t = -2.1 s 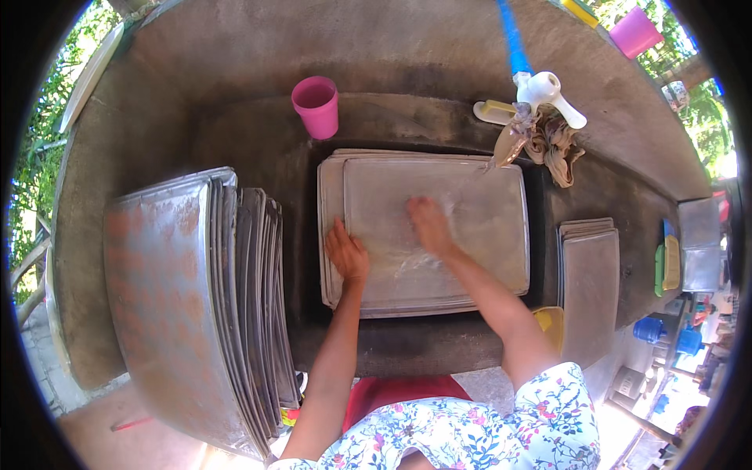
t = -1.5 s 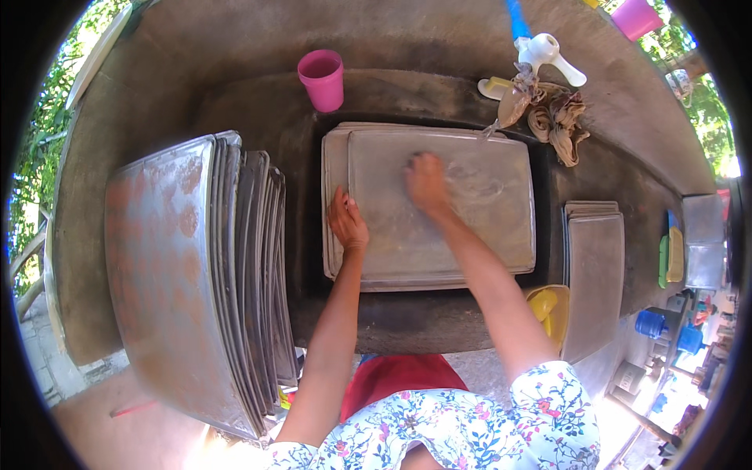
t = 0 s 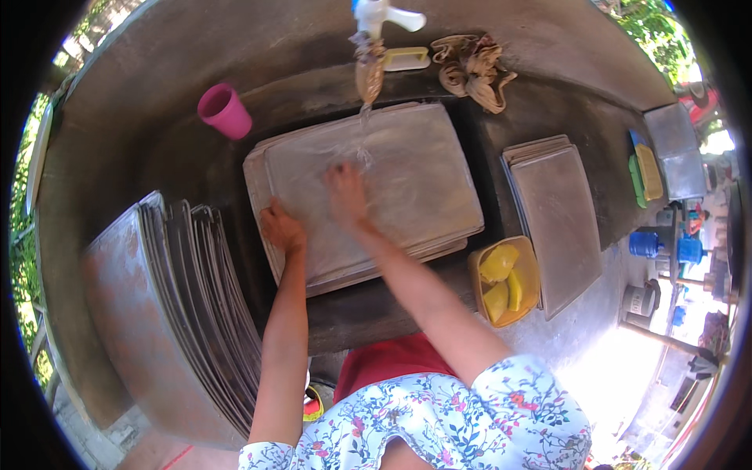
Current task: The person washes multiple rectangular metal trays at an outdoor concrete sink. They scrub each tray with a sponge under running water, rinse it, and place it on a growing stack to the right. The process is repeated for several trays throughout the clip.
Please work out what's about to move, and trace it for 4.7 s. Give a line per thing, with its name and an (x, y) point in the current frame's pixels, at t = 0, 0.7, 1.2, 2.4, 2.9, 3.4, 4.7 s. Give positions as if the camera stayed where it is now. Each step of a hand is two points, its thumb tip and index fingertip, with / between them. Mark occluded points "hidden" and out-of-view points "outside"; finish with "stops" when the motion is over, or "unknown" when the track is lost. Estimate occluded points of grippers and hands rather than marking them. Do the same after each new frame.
rectangular metal tray: (371, 193) (369, 189) (366, 187) (366, 189) (367, 192) (365, 191) (346, 216)
small dark scouring pad: hidden (484, 218) (440, 121) hidden hidden (485, 207) hidden
left hand: (282, 212)/(273, 198) (275, 209)/(267, 196) (277, 213)/(266, 199) (276, 217)/(266, 205) (275, 213)/(280, 222) (284, 224)/(277, 226) (234, 251)/(232, 236)
right hand: (334, 188)/(337, 174) (446, 219)/(459, 205) (422, 141)/(429, 126) (271, 185)/(267, 165) (298, 214)/(297, 205) (458, 213)/(465, 210) (450, 190)/(447, 181)

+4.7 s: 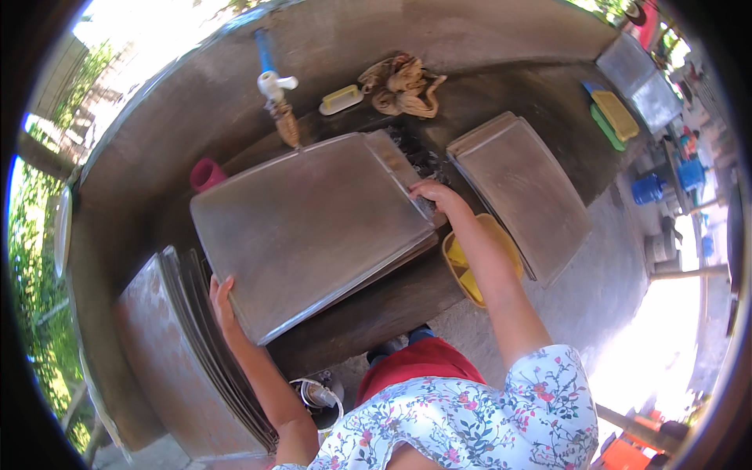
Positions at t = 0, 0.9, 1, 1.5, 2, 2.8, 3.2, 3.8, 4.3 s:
rectangular metal tray: (303, 231) (528, 193) stops
small dark scouring pad: hidden (555, 280) (552, 287) (393, 198) hidden hidden hidden hidden (304, 289)
left hand: (233, 280)/(231, 270) (476, 163)/(462, 140) (478, 176)/(466, 152) (286, 268)/(273, 258) (293, 264)/(274, 264) (299, 268)/(278, 265) (300, 268)/(280, 263) (289, 271)/(271, 266) (284, 254)/(276, 248)
right hand: (410, 197)/(407, 191) (559, 275)/(564, 273) (555, 279)/(560, 277) (400, 196)/(400, 182) (343, 218)/(340, 208) (290, 219)/(281, 209) (298, 199)/(291, 188) (285, 246)/(278, 238) (310, 281)/(306, 279)

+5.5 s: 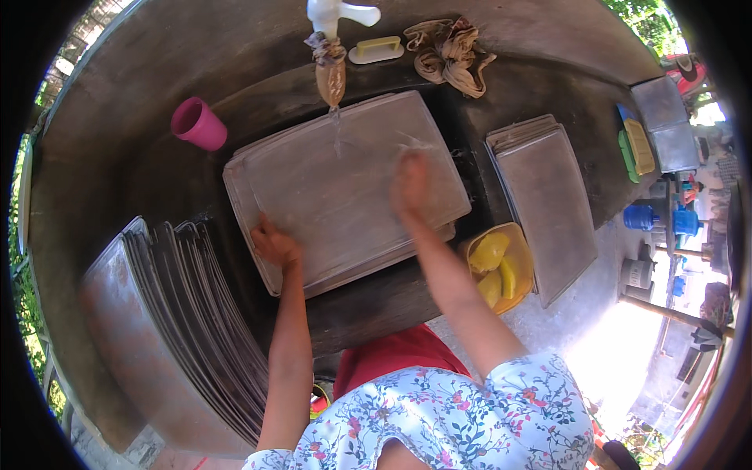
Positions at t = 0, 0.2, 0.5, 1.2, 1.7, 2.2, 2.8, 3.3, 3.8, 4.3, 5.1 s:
rectangular metal tray: (350, 184) (351, 181) (350, 183) (353, 180) (359, 183) (457, 138) (559, 211) (552, 210) (551, 197) stops
rectangular metal tray: hidden hidden hidden hidden hidden (302, 178) (302, 178) (302, 178) (324, 184) (339, 186) (350, 194)
small dark scouring pad: hidden hidden hidden (371, 202) (444, 179) (589, 142) (564, 295) (567, 284) (569, 271) hidden hidden
left hand: (270, 227)/(260, 214) (270, 230)/(259, 216) (270, 233)/(259, 217) (267, 227)/(257, 214) (272, 220)/(260, 221) (341, 168)/(338, 178) (487, 143)/(491, 124) (515, 206)/(522, 174) (442, 170)/(439, 146) (260, 248)/(245, 240) (274, 245)/(257, 238)
right hand: (409, 162)/(410, 159) (401, 203)/(412, 188) (379, 108)/(389, 91) (372, 210)/(373, 191) (449, 172)/(451, 164) (571, 149)/(571, 132) (572, 280)/(572, 278) (546, 279)/(552, 275) (563, 260)/(568, 259) (365, 165)/(371, 148) (390, 116)/(391, 109)

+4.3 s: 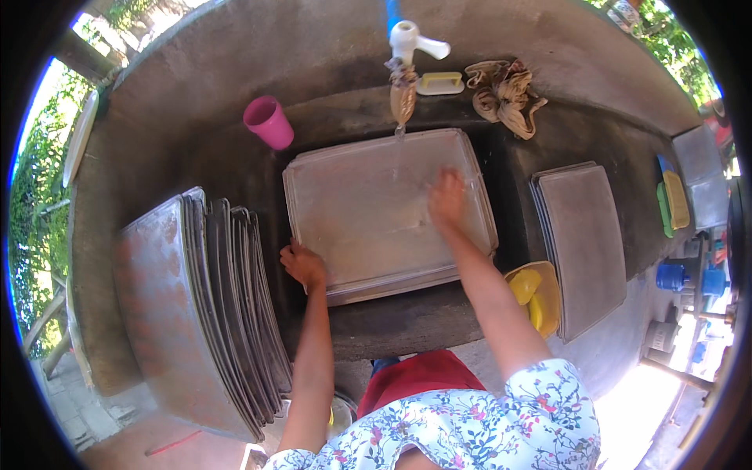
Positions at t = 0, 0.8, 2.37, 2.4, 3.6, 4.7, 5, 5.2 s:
rectangular metal tray: (388, 209) (396, 217) (404, 206) (404, 206) (398, 211) (395, 211) (391, 206) (391, 204)
small dark scouring pad: hidden hidden hidden hidden (457, 220) (366, 194) (404, 211) (429, 223)
left hand: (304, 249)/(292, 238) (319, 248)/(304, 239) (319, 247)/(308, 240) (318, 247)/(308, 240) (312, 233)/(308, 232) (307, 235)/(300, 232) stops
right hand: (417, 190)/(425, 175) (446, 147)/(447, 141) (328, 198)/(321, 183) (322, 200)/(316, 184) (456, 231)/(459, 224) (361, 212)/(362, 191) (483, 227)/(497, 215) (426, 231)/(431, 212)

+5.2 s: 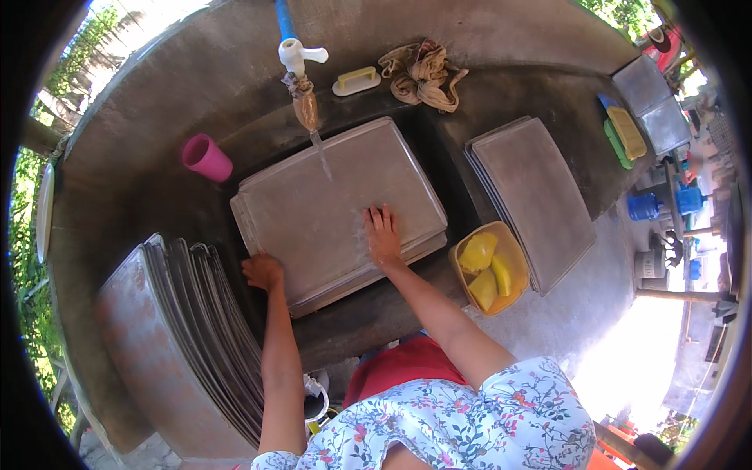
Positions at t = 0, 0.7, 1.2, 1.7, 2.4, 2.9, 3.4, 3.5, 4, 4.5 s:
rectangular metal tray: (338, 207) (325, 214) (470, 179) (543, 205) (536, 199) stops
rectangular metal tray with brown spots: hidden hidden (290, 220) (290, 220) (338, 208) (334, 216) (337, 213) (339, 212) (335, 211) (327, 212)
small dark scouring pad: (376, 215) hidden hidden (542, 300) (391, 167) hidden hidden hidden hidden (303, 261)
left hand: (262, 253)/(259, 260) (233, 237)/(230, 237) (331, 186)/(328, 180) (466, 155)/(467, 141) (275, 270)/(263, 262) (281, 271)/(269, 261) (284, 266)/(271, 254) (284, 265)/(271, 253) (288, 262)/(276, 251) (277, 258)/(277, 254)
right hand: (375, 224)/(375, 205) (422, 196)/(429, 195) (552, 220)/(549, 209) (545, 289)/(544, 293) (370, 178)/(371, 162) (364, 141)/(369, 135) (302, 181)/(299, 171) (285, 206)/(278, 197) (279, 218)/(274, 213) (305, 254)/(299, 250)

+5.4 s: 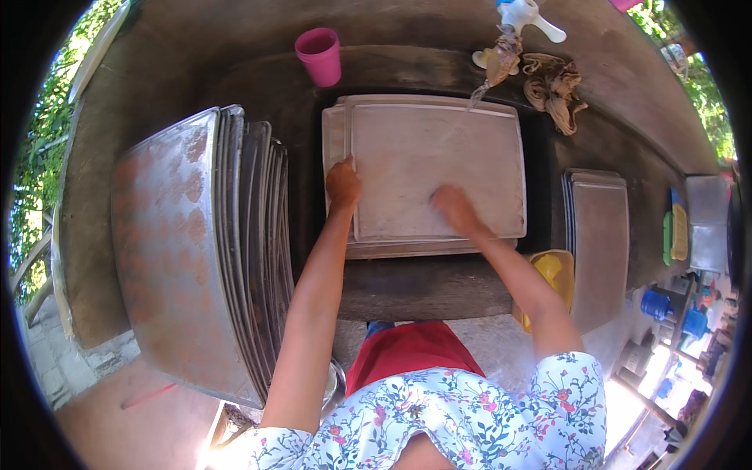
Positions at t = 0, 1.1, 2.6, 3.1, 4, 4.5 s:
rectangular metal tray with brown spots: (437, 172) (426, 173) (429, 169) (427, 167) (426, 161) (505, 153)
small dark scouring pad: (437, 197) hidden hidden hidden hidden (605, 202)
left hand: (353, 173)/(349, 159) (347, 189)/(341, 172) (352, 186)/(348, 166) (353, 186)/(348, 165) (348, 177)/(340, 166) (401, 157)/(390, 159)
right hand: (426, 208)/(421, 204) (512, 159)/(516, 147) (511, 203)/(513, 200) (515, 203)/(518, 203) (516, 193)/(522, 181) (591, 204)/(592, 186)

